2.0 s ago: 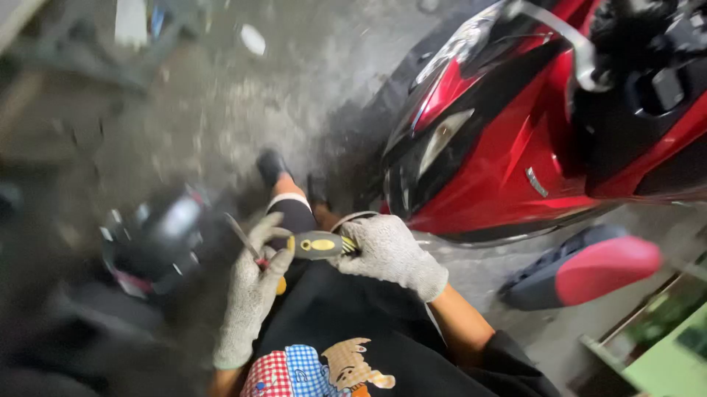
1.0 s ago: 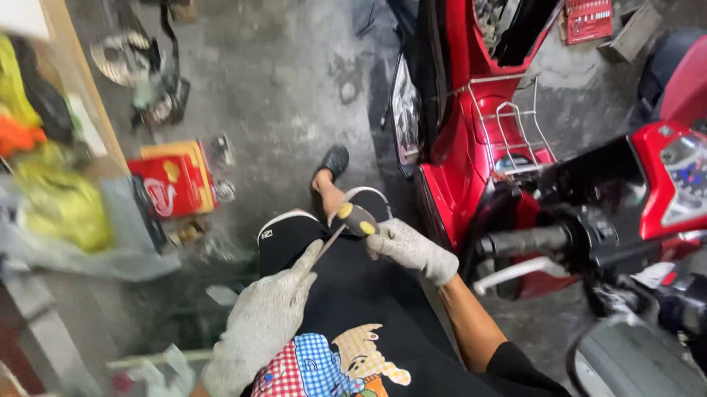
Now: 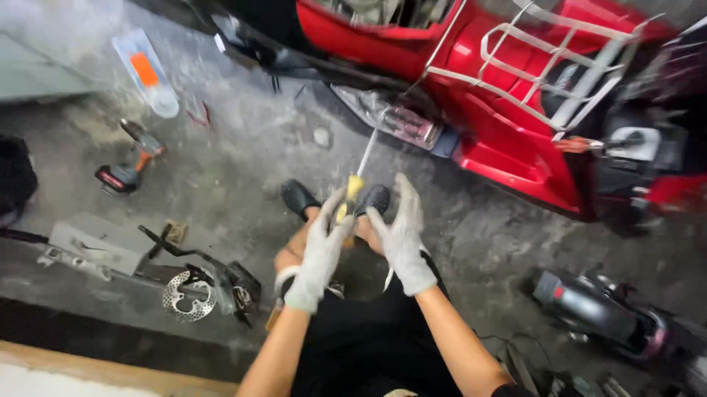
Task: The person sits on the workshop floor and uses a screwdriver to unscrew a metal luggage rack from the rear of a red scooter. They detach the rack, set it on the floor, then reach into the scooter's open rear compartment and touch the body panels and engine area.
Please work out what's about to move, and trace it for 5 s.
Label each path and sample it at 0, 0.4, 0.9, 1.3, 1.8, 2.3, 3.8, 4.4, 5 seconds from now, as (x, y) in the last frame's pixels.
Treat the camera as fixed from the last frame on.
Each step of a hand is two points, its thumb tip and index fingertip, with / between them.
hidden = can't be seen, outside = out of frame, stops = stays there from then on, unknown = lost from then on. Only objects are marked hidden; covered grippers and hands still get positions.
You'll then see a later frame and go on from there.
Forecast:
yellow and black screwdriver: (353, 187) (369, 141) (364, 137) (366, 137) (371, 135) (369, 134) (366, 140) stops
orange and red screwdriver: (386, 260) (365, 199) (349, 153) (350, 154) (355, 155) (360, 156) (348, 155) (319, 155) (281, 149)
left hand: (349, 223)/(345, 200) (372, 164)/(367, 134) (364, 153)/(363, 133) (366, 152)/(364, 132) (371, 150)/(366, 133) (366, 146)/(369, 135) (350, 144)/(367, 149) (318, 144)/(333, 144) (300, 150)/(281, 153)
right hand: (371, 209)/(400, 178) (376, 122)/(367, 118) (371, 117)/(363, 114) (379, 126)/(363, 119) (373, 154)/(358, 144) (368, 153)/(367, 151) (370, 135)/(365, 134) (368, 137)/(361, 138) (371, 134)/(368, 138)

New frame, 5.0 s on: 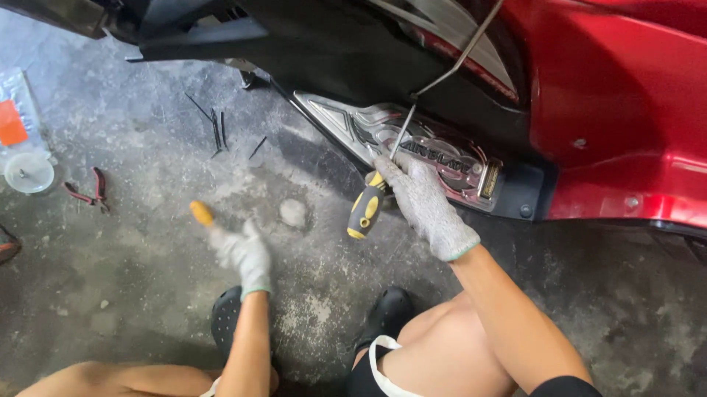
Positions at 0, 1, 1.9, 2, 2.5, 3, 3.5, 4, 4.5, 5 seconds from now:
yellow and black screwdriver: (376, 185) (380, 185) (382, 179) (382, 178) (378, 178) (380, 182) (376, 180) (386, 175) (383, 171) (391, 180)
orange and red screwdriver: (212, 226) (244, 230) stops
left hand: (248, 225)/(213, 233) (384, 221)/(360, 184) (362, 207)/(365, 198) (394, 225)/(358, 188) (385, 209)/(376, 204) (370, 210)/(374, 202) (375, 221)/(354, 198) (363, 218)/(343, 194) (337, 211)/(382, 220) (351, 221)/(391, 232)
right hand: (378, 158)/(372, 174) (380, 154)/(373, 170) (405, 137)/(394, 130) (405, 137)/(392, 132) (381, 172)/(370, 165) (388, 171)/(374, 166) (376, 168)/(373, 166) (382, 178)/(376, 171) (385, 168)/(374, 164) (391, 173)/(377, 159)

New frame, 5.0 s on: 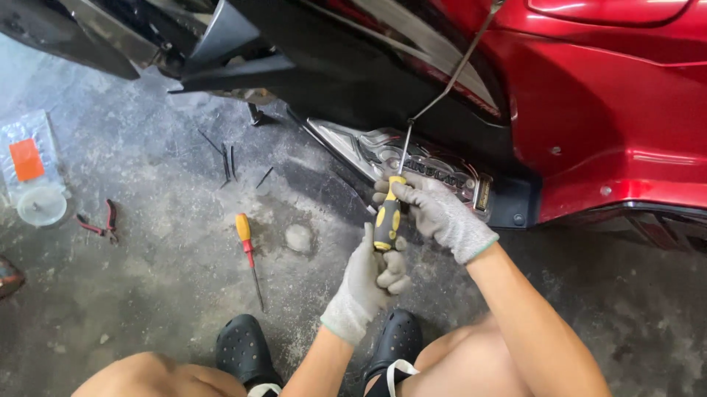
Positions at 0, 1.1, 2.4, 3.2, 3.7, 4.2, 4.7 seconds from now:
yellow and black screwdriver: (394, 191) (392, 193) (402, 198) (395, 206) (390, 211) (392, 217) (394, 220)
small metal screw: hidden hidden (414, 130) (424, 138) (424, 142) (425, 149) hidden
left hand: (360, 230)/(397, 240) (355, 225)/(384, 230) (373, 230)/(399, 243) (365, 229)/(386, 240) (371, 228)/(386, 237) (368, 235)/(384, 244) (371, 238)/(388, 248)
right hand: (395, 183)/(381, 173) (398, 186)/(382, 179) (428, 134)/(415, 137) (431, 137)/(419, 138) (432, 141)/(418, 143) (435, 148)/(423, 141) (430, 145)/(426, 145)

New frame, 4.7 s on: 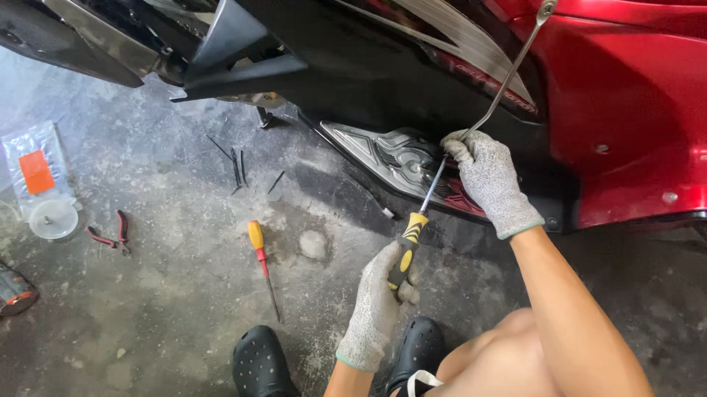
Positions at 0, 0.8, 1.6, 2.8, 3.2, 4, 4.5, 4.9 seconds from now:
yellow and black screwdriver: (415, 225) (425, 239) (428, 248) (328, 211) (322, 212) (342, 231) (349, 277) (388, 230)
left hand: (390, 245)/(409, 256) (402, 258)/(431, 265) (418, 270)/(432, 248) (325, 233)/(335, 211) (320, 232)/(327, 211) (361, 237)/(351, 221) (355, 264)/(341, 279) (398, 224)/(387, 214)
right hand: (452, 142)/(447, 142) (450, 159)/(450, 142) (445, 169)/(452, 146) (424, 167)/(430, 162) (419, 152)/(432, 138) (419, 140)/(429, 136) (399, 189)/(390, 188) (407, 193)/(396, 188)

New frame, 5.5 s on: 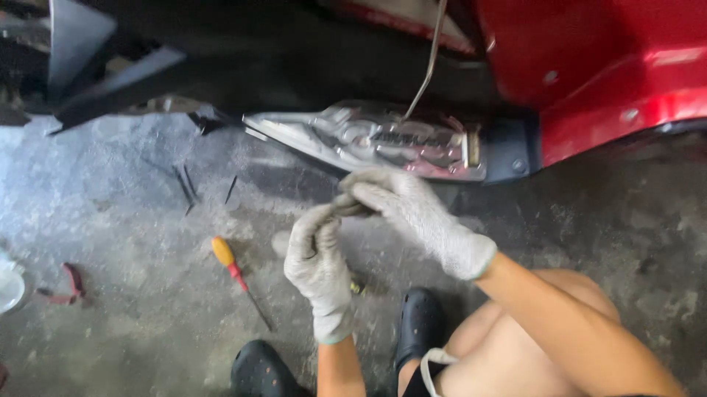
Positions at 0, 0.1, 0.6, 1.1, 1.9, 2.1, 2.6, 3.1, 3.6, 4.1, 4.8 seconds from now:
left hand: (338, 223)/(324, 209) (329, 213)/(325, 197) (401, 130)/(396, 116) (402, 132)/(393, 115) (408, 124)/(395, 93) (408, 122)/(399, 99) (406, 118)/(395, 111) (402, 116)/(393, 109) (405, 117)/(398, 101) (402, 120)/(399, 105) (399, 119)/(402, 107)
right hand: (359, 187)/(343, 188) (400, 164)/(396, 162) (430, 121)/(424, 116) (419, 115)/(410, 114) (417, 113)/(409, 110) (417, 113)/(408, 111) (413, 110)/(409, 109) (412, 111)/(407, 108) (416, 120)/(408, 108) (419, 121)/(412, 111) (415, 108)/(406, 125)

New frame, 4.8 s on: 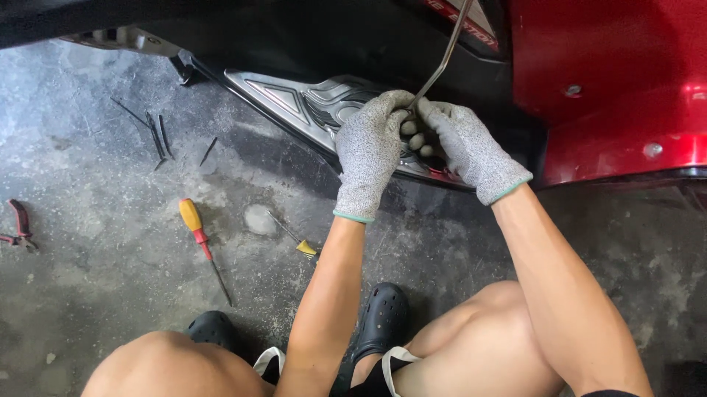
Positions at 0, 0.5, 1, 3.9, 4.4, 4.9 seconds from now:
yellow and black screwdriver: (306, 248) (306, 248) (306, 248) hidden outside outside
left hand: (403, 111)/(408, 98) (402, 112)/(401, 91) (309, 139)/(313, 122) unknown
right hand: (422, 102)/(409, 118) (422, 101)/(410, 118) (422, 111)/(412, 137) (278, 222)/(283, 218) unknown

